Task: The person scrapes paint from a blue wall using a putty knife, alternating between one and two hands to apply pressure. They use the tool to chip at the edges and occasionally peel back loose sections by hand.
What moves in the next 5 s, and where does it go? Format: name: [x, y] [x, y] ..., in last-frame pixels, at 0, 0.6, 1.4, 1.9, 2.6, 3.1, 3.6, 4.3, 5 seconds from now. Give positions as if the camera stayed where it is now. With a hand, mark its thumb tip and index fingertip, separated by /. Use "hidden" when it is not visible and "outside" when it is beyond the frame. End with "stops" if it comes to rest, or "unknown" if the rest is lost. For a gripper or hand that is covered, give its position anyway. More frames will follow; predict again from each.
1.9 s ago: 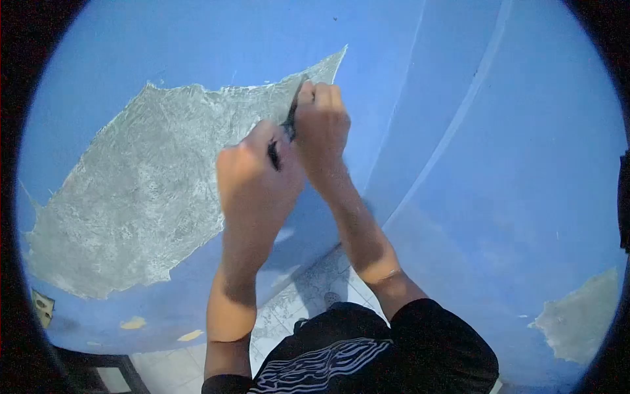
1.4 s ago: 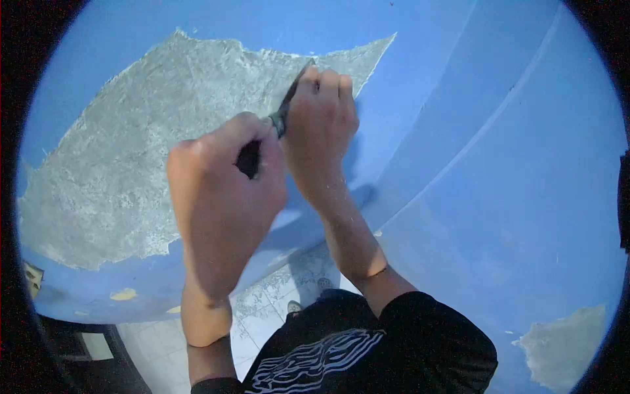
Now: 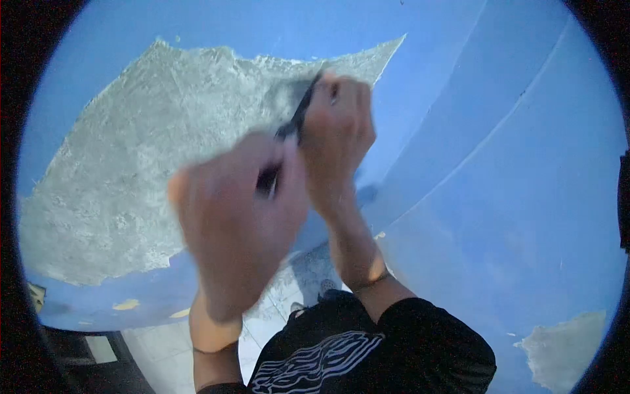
metal putty knife with black handle: [292, 128] [304, 122] [306, 126] [333, 112] [308, 118] [309, 118] [322, 114] [344, 97] [405, 294]
left hand: [290, 150]/[265, 177] [289, 152]/[278, 171] [318, 143]/[286, 178] [346, 132]/[322, 164] [309, 135]/[278, 170] [314, 133]/[281, 168] [334, 123]/[302, 155] [350, 121]/[319, 153] [276, 353]/[275, 355]
right hand: [317, 94]/[326, 84] [323, 96]/[335, 80] [324, 97]/[337, 80] [343, 83]/[350, 64] [327, 86]/[338, 81] [329, 85]/[341, 75] [341, 75]/[349, 64] [346, 73]/[355, 67] [401, 273]/[402, 268]

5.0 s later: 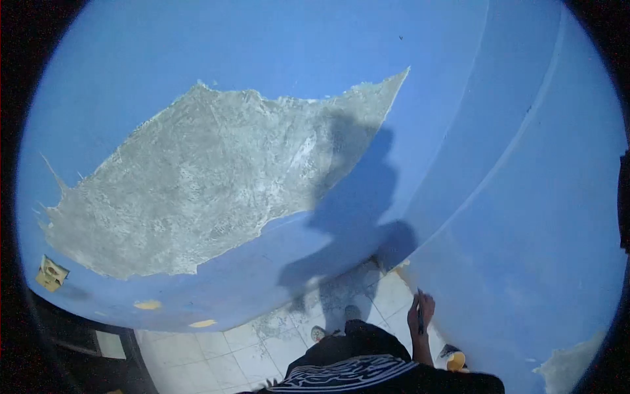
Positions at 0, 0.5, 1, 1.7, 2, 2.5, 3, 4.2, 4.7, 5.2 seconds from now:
metal putty knife with black handle: [420, 315] [376, 287] [355, 311] [387, 160] [398, 152] [408, 150] [415, 172] [400, 170] [390, 109] [394, 145]
left hand: [290, 369]/[289, 371] [316, 292]/[312, 295] [350, 276]/[358, 284] [352, 217]/[363, 222] [301, 374]/[293, 373] outside outside outside outside outside
right hand: [418, 295]/[420, 290] [365, 261]/[363, 249] [361, 295]/[356, 276] [397, 182]/[390, 203] [406, 171]/[398, 192] [416, 165]/[407, 181] [421, 185]/[414, 195] [402, 176]/[397, 193] [398, 124]/[392, 150] [402, 163]/[396, 185]

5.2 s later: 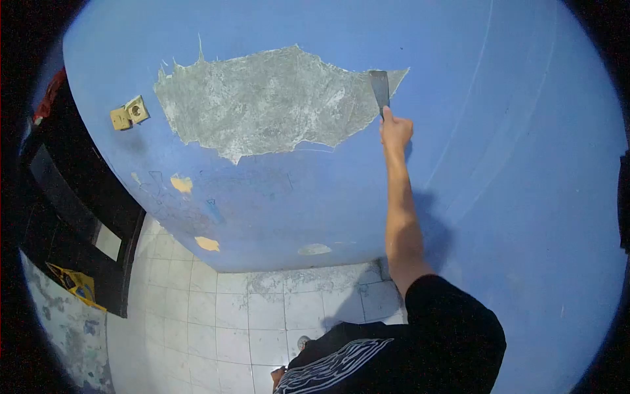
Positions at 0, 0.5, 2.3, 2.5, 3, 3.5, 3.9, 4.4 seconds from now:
metal putty knife with black handle: [384, 101] [389, 113] [375, 101] [379, 111] [377, 104] [364, 104] [356, 106] [369, 118]
right hand: [386, 111]/[384, 129] [392, 117]/[391, 134] [383, 112]/[386, 130] [384, 115]/[386, 134] [382, 113]/[382, 132] [365, 113]/[366, 133] [358, 114]/[360, 134] [371, 122]/[370, 144]

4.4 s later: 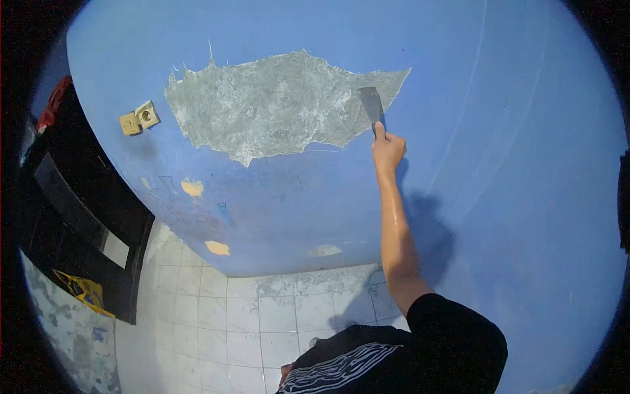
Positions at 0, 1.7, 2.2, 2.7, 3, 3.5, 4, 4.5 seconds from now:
metal putty knife with black handle: [376, 117] hidden hidden [356, 103] [360, 102] [375, 108] [364, 111] [367, 110]

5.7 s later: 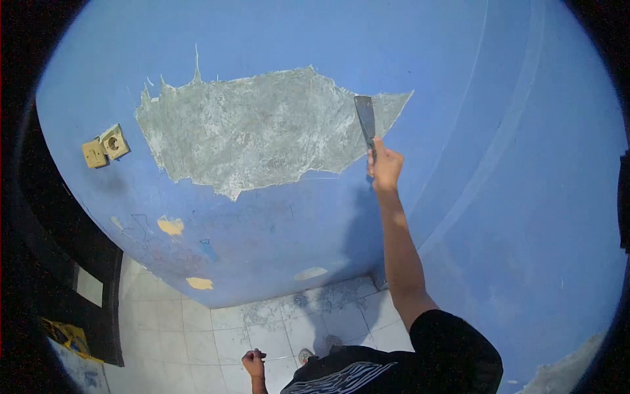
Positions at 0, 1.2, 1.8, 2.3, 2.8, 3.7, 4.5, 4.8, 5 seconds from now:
metal putty knife with black handle: [369, 132] [385, 135] [386, 128] [377, 132] [385, 131] [379, 128] [391, 145] [381, 141] [375, 128]
left hand: [256, 349]/[260, 354] [264, 341]/[268, 346] [268, 335]/[271, 341] [265, 347]/[268, 353] [261, 346]/[265, 351] [262, 358]/[267, 362] [275, 347]/[279, 353] [270, 347]/[273, 352] [264, 348]/[269, 352]
right hand: [379, 137]/[372, 157] [390, 142]/[387, 158] [397, 132]/[391, 147] [384, 139]/[379, 154] [393, 137]/[387, 155] [388, 143]/[385, 161] [392, 145]/[390, 163] [388, 147]/[385, 167] [382, 139]/[378, 158]

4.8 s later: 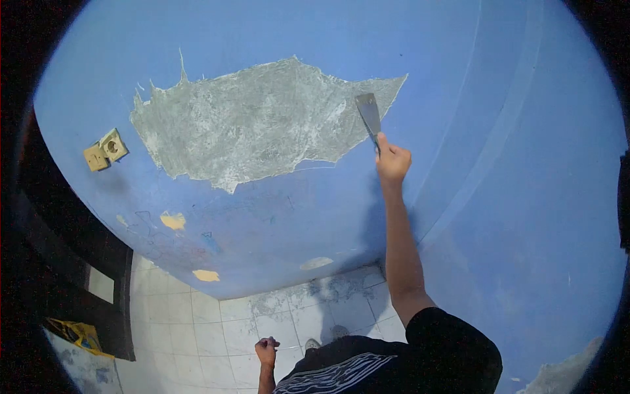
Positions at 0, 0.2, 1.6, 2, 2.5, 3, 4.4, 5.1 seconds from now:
metal putty knife with black handle: [373, 128] [366, 115] [372, 120] [388, 116] [404, 127] [401, 116] [408, 114] [390, 115]
left hand: [270, 337]/[274, 342] [265, 338]/[269, 343] [257, 341]/[261, 346] [263, 339]/[266, 344] [269, 336]/[273, 341] [268, 334]/[272, 339] [271, 333]/[275, 338] [266, 335]/[270, 340]
right hand: [381, 134]/[378, 155] [374, 125]/[371, 146] [381, 123]/[375, 140] [397, 122]/[389, 140] [408, 129]/[402, 145] [407, 118]/[405, 137] [410, 119]/[403, 138] [396, 121]/[388, 139]

